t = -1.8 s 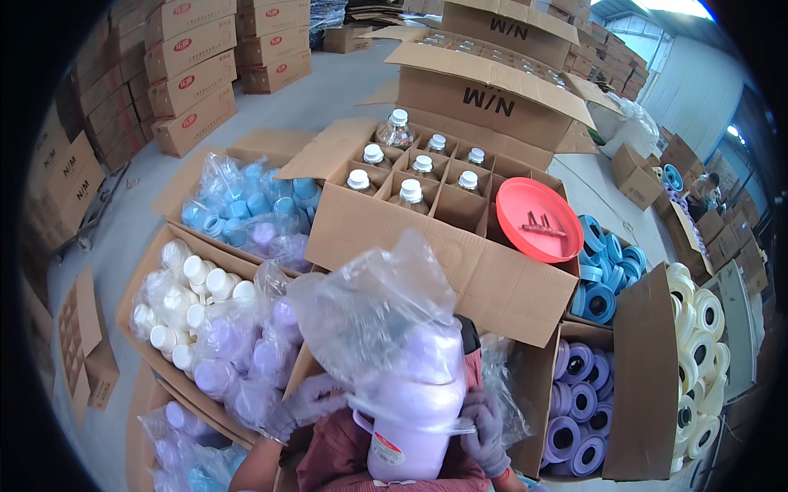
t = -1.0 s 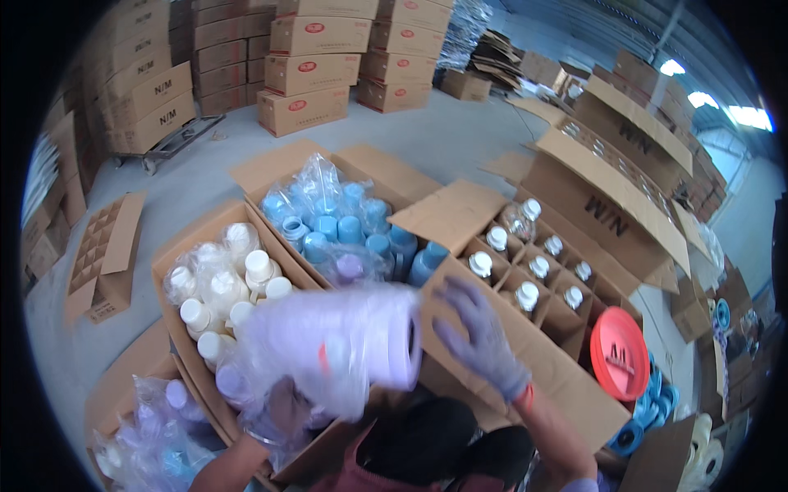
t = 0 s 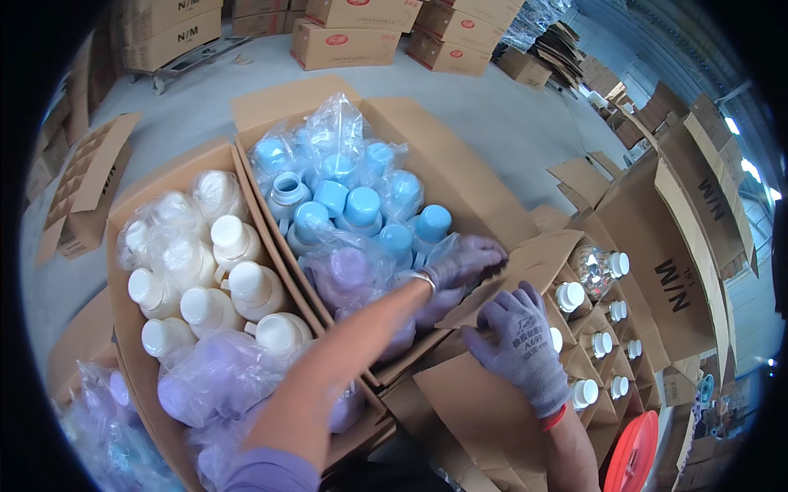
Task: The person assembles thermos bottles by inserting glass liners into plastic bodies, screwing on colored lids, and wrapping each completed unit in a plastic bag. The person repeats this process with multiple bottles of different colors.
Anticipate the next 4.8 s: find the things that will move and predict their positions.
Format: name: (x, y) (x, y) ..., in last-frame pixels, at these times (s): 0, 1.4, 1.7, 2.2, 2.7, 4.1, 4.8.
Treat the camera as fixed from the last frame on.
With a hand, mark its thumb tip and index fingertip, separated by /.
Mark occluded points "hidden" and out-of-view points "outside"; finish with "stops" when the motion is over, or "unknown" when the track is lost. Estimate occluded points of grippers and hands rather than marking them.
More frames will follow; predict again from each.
purple thermos in clear plastic bag: (441, 299) (436, 351) (436, 351) (436, 351) (436, 351) (436, 351) hidden
blue cup cap: (432, 223) outside outside outside (628, 404) (637, 481) (637, 481)
glass liner with white cap: (596, 268) (596, 268) (596, 268) (596, 268) (596, 268) outside outside
cardboard box flap: (517, 277) (529, 246) stops
left hand: (489, 256)/(488, 258) outside (434, 475)/(443, 450) (578, 458)/(545, 469) outside outside outside
right hand: (467, 331)/(487, 330) outside outside outside (630, 400)/(652, 378) outside unknown

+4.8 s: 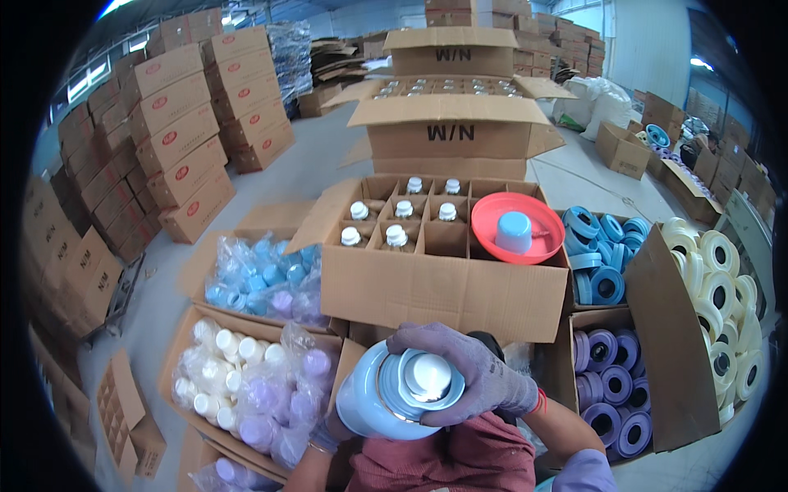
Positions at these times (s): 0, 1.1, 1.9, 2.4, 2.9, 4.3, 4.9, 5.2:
blue thermos body: (388, 394) (431, 405) (441, 412) (432, 419) stops
glass liner with white cap: (422, 379) (428, 368) (447, 383) (431, 385) stops
blue threaded base lid: hidden hidden (595, 268) (437, 293) (433, 301) (415, 292) (415, 273) (440, 270)
left hand: (402, 405)/(400, 367) (425, 381)/(422, 361) (458, 380)/(455, 348) (415, 306)/(425, 288) (440, 340)/(426, 293) (383, 294)/(407, 288) (413, 287)/(405, 259) (469, 322)/(447, 263)
right hand: (419, 419)/(399, 337) (496, 433)/(497, 417) (603, 278)/(602, 274) (441, 331)/(455, 283) (435, 317)/(437, 283) (427, 337)/(413, 305) (415, 296)/(430, 245) (434, 301)/(431, 259)

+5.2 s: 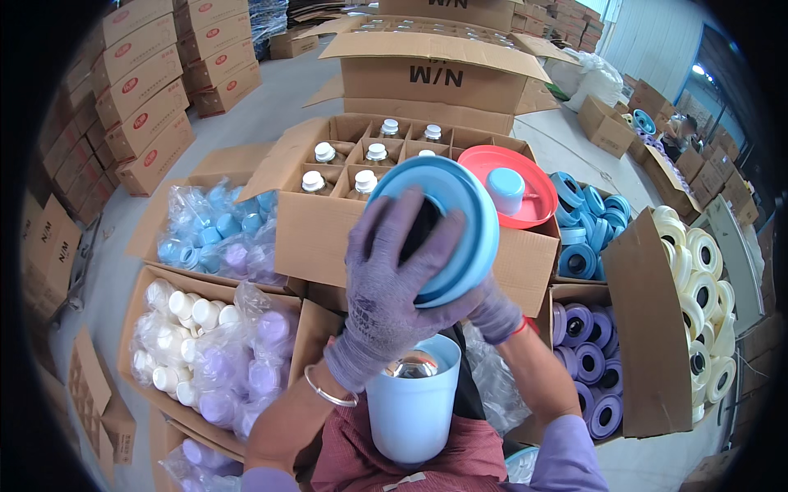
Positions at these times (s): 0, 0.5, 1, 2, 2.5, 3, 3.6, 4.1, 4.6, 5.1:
blue thermos body: (411, 406) (411, 406) (411, 422) (457, 417) (469, 399) (470, 403) (464, 403) (458, 386) (347, 289) (374, 220)
blue cup cap: (505, 189) (505, 189) (505, 189) (505, 189) (505, 189) (505, 189) (505, 189) (505, 189) (494, 181) (448, 302)
blue threaded base lid: (433, 230) (404, 340) (416, 363) (507, 403) (530, 395) (532, 384) (527, 373) (523, 357) (353, 202) (326, 144)
left hand: (467, 298)/(449, 223) (385, 381)/(409, 330) (414, 396)/(414, 356) (414, 398)/(413, 385) (436, 385)/(441, 374) (425, 380)/(433, 370) (423, 362)/(430, 355) (399, 338)/(406, 339) (292, 290)/(307, 274) (382, 300)/(370, 278)
right hand: (423, 267)/(418, 214) (461, 290)/(437, 294) (426, 317)/(391, 333) (512, 389)/(494, 366) (538, 352)/(511, 347) (542, 362)/(513, 345) (539, 358)/(517, 323) (535, 385)/(511, 310) (486, 198)/(489, 158) (417, 319)/(460, 291)

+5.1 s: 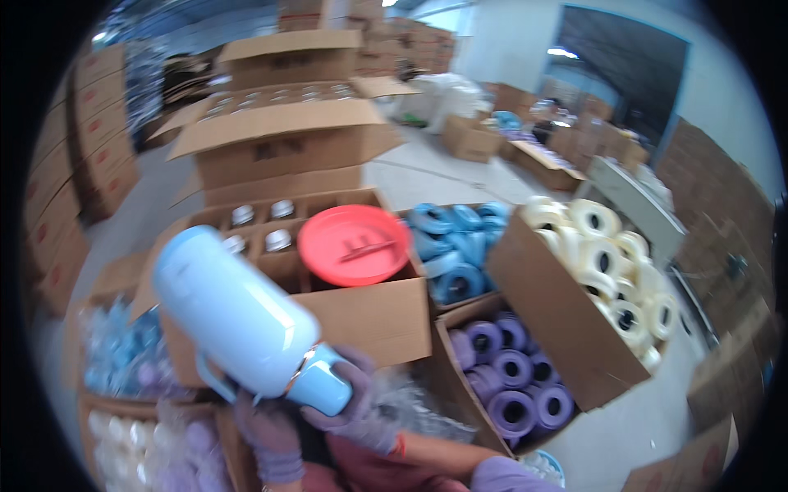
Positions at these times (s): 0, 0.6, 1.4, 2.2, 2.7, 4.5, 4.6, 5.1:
blue thermos body: (240, 320) (259, 438) (256, 439) (271, 445) (275, 466) (307, 489) stops
blue cup cap: (323, 381) hidden hidden hidden (207, 371) (295, 432) stops
blue threaded base lid: (182, 256) (293, 432) (295, 409) (326, 419) outside hidden hidden hidden
red pronged wrench: (366, 250) (348, 247) (325, 295) (337, 400) (392, 247) (363, 263) stops
white thermos with handle: hidden hidden hidden hidden hidden (120, 414) (128, 426) (162, 434)
clear plastic bag: hidden hidden hidden hidden hidden (109, 398) (113, 407) (165, 428)
left hand: (273, 390)/(257, 373) (201, 407)/(201, 404) (218, 416)/(230, 418) (212, 411)/(222, 417) (267, 411)/(269, 405) (79, 394)/(75, 377) (70, 392)/(71, 371) (185, 441)/(174, 423)
right hand: (307, 402)/(333, 367) (327, 252)/(327, 234) (324, 313)/(318, 301) (329, 404)/(333, 406) (392, 260)/(393, 254) (288, 359)/(279, 352) (259, 372)/(251, 363) (238, 414)/(232, 404)

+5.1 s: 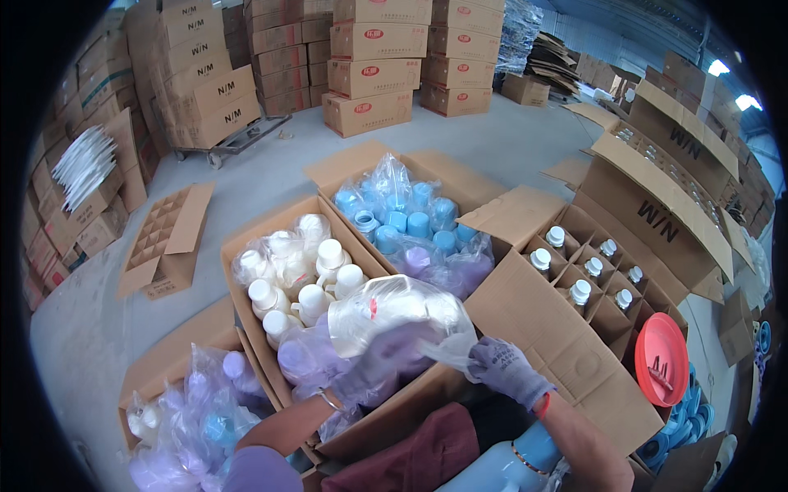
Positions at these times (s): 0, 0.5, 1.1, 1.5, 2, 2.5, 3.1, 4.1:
white thermos with handle: (394, 315) (409, 335) (431, 316) (429, 299) (444, 299) (462, 314) (437, 319) (291, 261)
clear plastic bag: (404, 315) (412, 329) (436, 313) (438, 297) (461, 293) (501, 278) (504, 245) (550, 350)
left hand: (420, 346)/(429, 327) (374, 354)/(381, 340) (413, 367)/(412, 348) (427, 370)/(422, 351) (431, 392)/(422, 367) (420, 379)/(416, 352) (366, 343)/(374, 327) (523, 346)/(529, 328)
right hand: (471, 371)/(473, 359) (440, 386)/(447, 338) (478, 344)/(484, 327) (474, 346)/(474, 350) (465, 352)/(481, 345) (517, 333)/(531, 320) (545, 295)/(545, 298) (581, 398)/(585, 392)

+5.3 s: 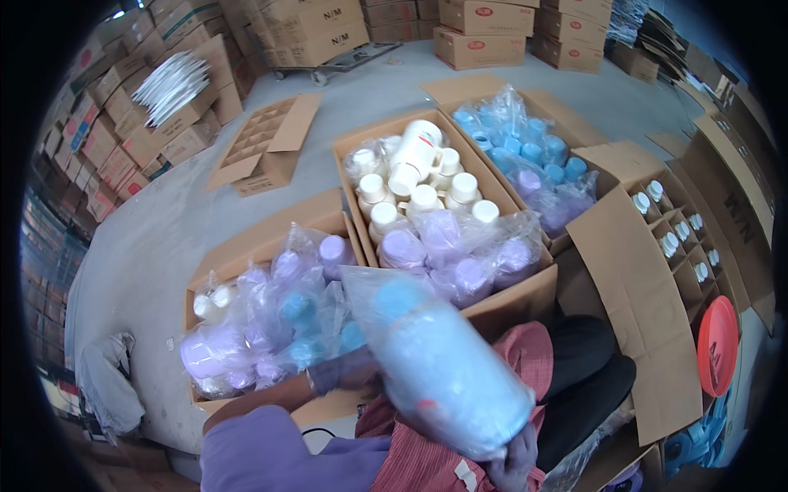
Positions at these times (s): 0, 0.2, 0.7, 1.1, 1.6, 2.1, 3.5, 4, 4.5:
blue thermos body: (449, 375) (351, 306) (343, 297) (337, 299) (337, 299) (337, 299) (337, 299) (337, 299) hidden
blue cup cap: (396, 301) (270, 286) hidden hidden hidden hidden hidden hidden hidden
clear plastic bag: (437, 359) (337, 309) (344, 295) (339, 295) (339, 295) (339, 295) (339, 295) (339, 295) hidden
clear plastic bag: hidden hidden (336, 246) (336, 249) (428, 243) (639, 407) (637, 474) stops
purple cup cap: (334, 248) (334, 248) (334, 248) (334, 248) (334, 248) (318, 225) (726, 334) stops
purple thermos body: (339, 266) (339, 266) (339, 266) (339, 266) (339, 266) (339, 266) (317, 247) (609, 374) (554, 409)
left hand: (380, 377)/(392, 367) (323, 350)/(330, 345) (336, 314)/(331, 317) (345, 265)/(335, 235) (381, 255)/(398, 246) (329, 238)/(315, 206) (313, 230)/(303, 214) (541, 359)/(561, 333) (607, 346)/(606, 359)
right hand: (483, 450)/(495, 434) (437, 365)/(436, 343) (449, 379)/(447, 364) (449, 377)/(449, 361) (460, 300)/(467, 275) (620, 456)/(625, 452) (720, 334)/(739, 322) (665, 378)/(660, 366) (657, 252)/(669, 233)

